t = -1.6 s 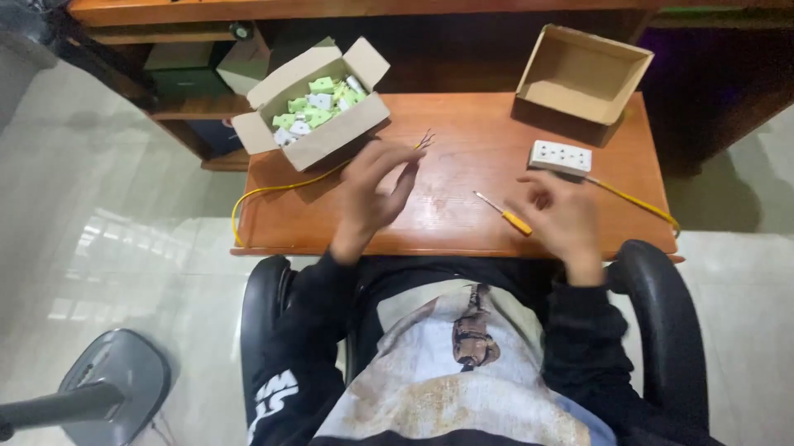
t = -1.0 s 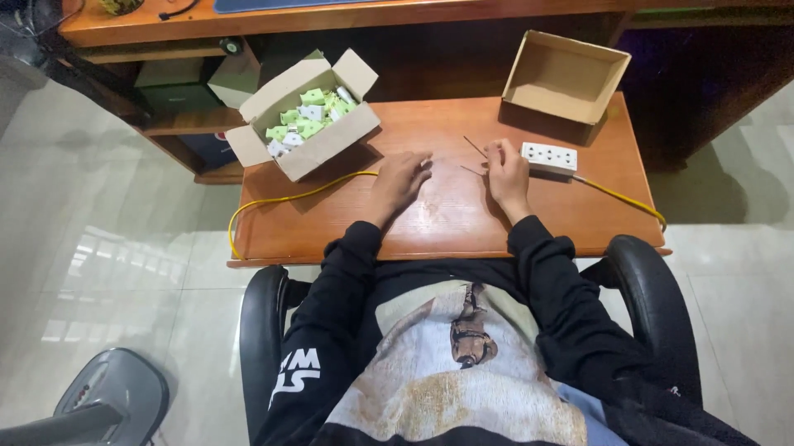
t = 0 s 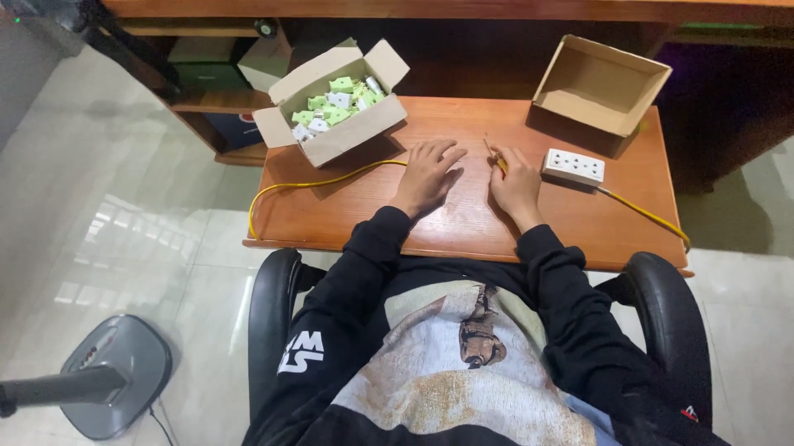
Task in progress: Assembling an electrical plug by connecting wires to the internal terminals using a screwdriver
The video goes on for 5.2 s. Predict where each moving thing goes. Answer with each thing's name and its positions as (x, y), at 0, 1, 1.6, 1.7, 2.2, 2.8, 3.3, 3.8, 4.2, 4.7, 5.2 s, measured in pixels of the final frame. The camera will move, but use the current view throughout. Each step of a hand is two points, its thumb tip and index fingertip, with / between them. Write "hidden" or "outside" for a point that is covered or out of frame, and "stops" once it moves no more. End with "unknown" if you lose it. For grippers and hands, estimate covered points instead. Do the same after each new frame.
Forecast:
yellow-handled screwdriver: (499, 159) (496, 160) (522, 147) (520, 147) (500, 154) (500, 154) (499, 157) (492, 165) (494, 163) (489, 168) (488, 166)
white plug body: hidden (378, 74) (445, 152) (449, 152) (449, 159) (439, 148) (452, 144) (451, 152) stops
left hand: (459, 169)/(466, 149) (387, 82)/(375, 84) (443, 147)/(447, 135) (446, 149)/(450, 139) (451, 169)/(439, 160) (450, 160)/(444, 135) (456, 154)/(453, 145) (460, 166)/(450, 153) stops
right hand: (493, 162)/(489, 146) (502, 158)/(495, 149) (523, 149)/(518, 143) (521, 149)/(516, 143) (505, 156)/(498, 150) (503, 156)/(496, 154) (498, 157)/(502, 154) (490, 167)/(495, 164) (496, 164)/(499, 167) (487, 166)/(491, 168) (503, 160)/(499, 147)

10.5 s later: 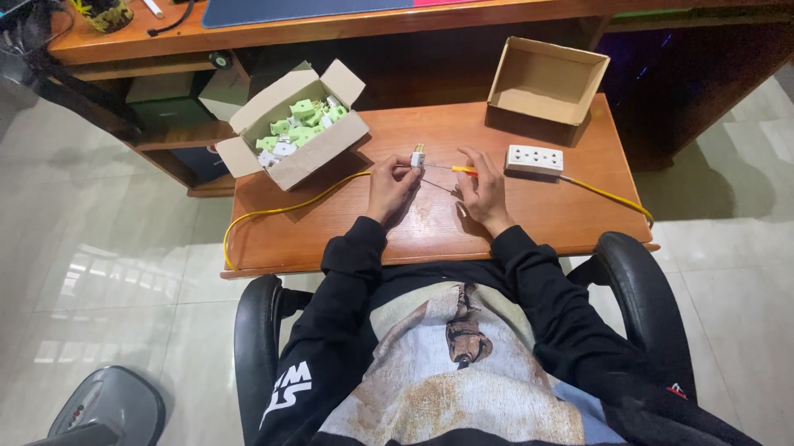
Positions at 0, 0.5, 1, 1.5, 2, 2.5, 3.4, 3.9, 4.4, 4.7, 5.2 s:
white plug body: (417, 159) (417, 159) (416, 157) (416, 157) (425, 156) (428, 153) (428, 154) (433, 156) (433, 156) (428, 156) (425, 157)
left hand: (420, 169)/(416, 159) (419, 169)/(415, 159) (418, 169)/(415, 158) (418, 169)/(415, 158) (429, 167)/(421, 149) (425, 155)/(422, 144) (433, 164)/(426, 148) (432, 160)/(428, 146) (436, 157)/(433, 155) (424, 158)/(424, 154) (421, 159)/(420, 152)
right hand: (457, 171)/(457, 148) (456, 171)/(460, 146) (457, 168)/(456, 149) (459, 164)/(454, 150) (465, 163)/(461, 157) (472, 158)/(467, 155) (454, 165)/(455, 156) (460, 166)/(459, 162) (458, 166)/(457, 164) (464, 162)/(461, 158) (452, 171)/(448, 169)

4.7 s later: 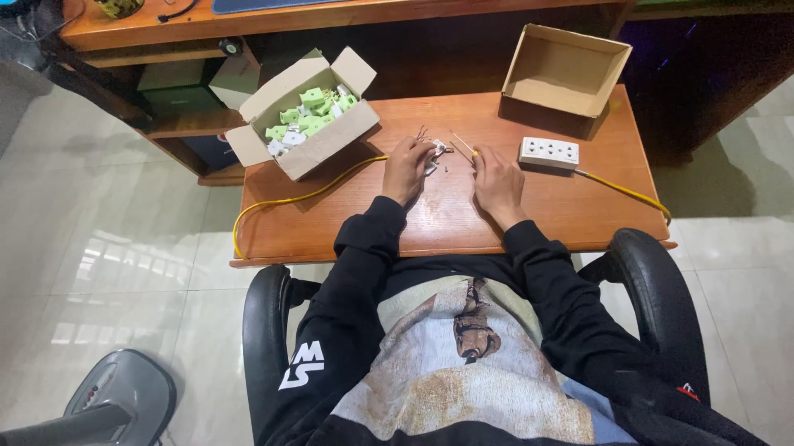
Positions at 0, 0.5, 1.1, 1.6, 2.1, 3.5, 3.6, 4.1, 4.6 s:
yellow-handled screwdriver: (474, 152) (460, 164) stops
right hand: (475, 154)/(471, 150) (462, 163)/(459, 161) (465, 161)/(461, 160) (466, 159)/(463, 149) (469, 159)/(469, 139) (471, 162)/(467, 142) (469, 162)/(467, 139) (467, 166)/(465, 140) (462, 167)/(463, 139)

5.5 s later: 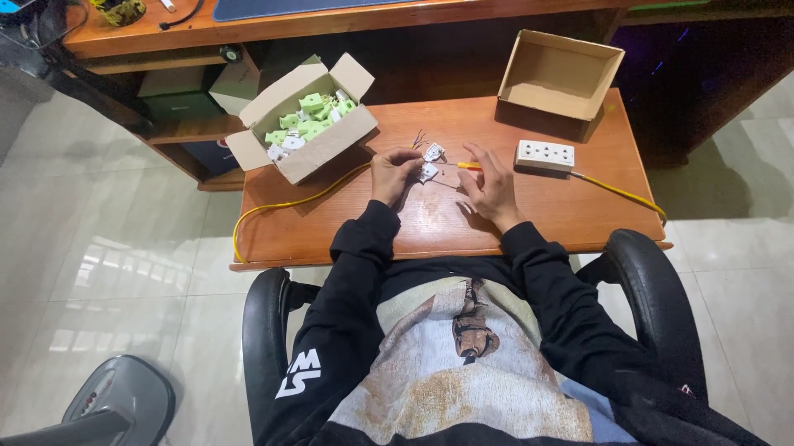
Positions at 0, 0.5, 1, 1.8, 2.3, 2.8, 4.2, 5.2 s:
right hand: (460, 169)/(462, 143) (468, 158)/(467, 146) (449, 162)/(456, 153) (439, 169)/(437, 164) (456, 158)/(449, 154) (462, 158)/(463, 154) (472, 154)/(466, 147) (470, 156)/(471, 136)

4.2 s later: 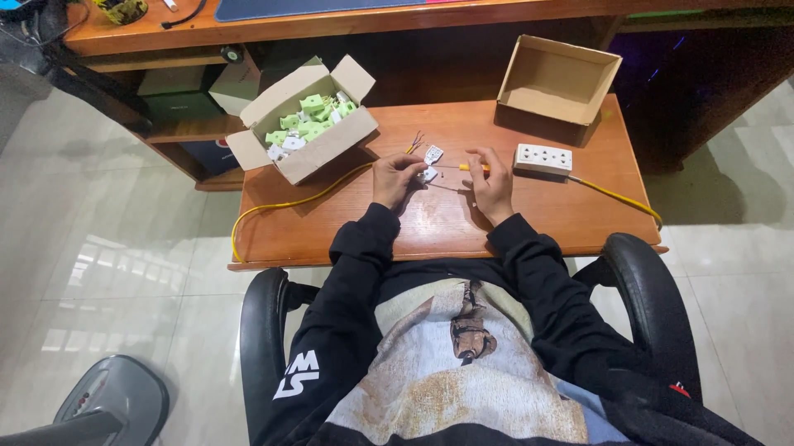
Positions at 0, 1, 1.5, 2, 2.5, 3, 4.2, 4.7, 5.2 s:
yellow-handled screwdriver: (463, 167) (463, 167) (462, 167) (462, 165) (461, 164) (460, 165) (458, 152) stops
left hand: (438, 168)/(432, 160) (430, 166)/(429, 154) (427, 164)/(425, 153) (426, 164)/(424, 152) (426, 164)/(424, 153) (425, 164)/(423, 152) (428, 157)/(420, 138) (416, 151)/(418, 144) (425, 164)/(428, 159)
right hand: (471, 156)/(465, 150) (468, 159)/(470, 139) (466, 162)/(462, 146) (465, 164)/(465, 143) (464, 166)/(465, 142) (463, 167)/(464, 142) (435, 161)/(437, 165) (450, 159)/(449, 158) (445, 169)/(443, 166)

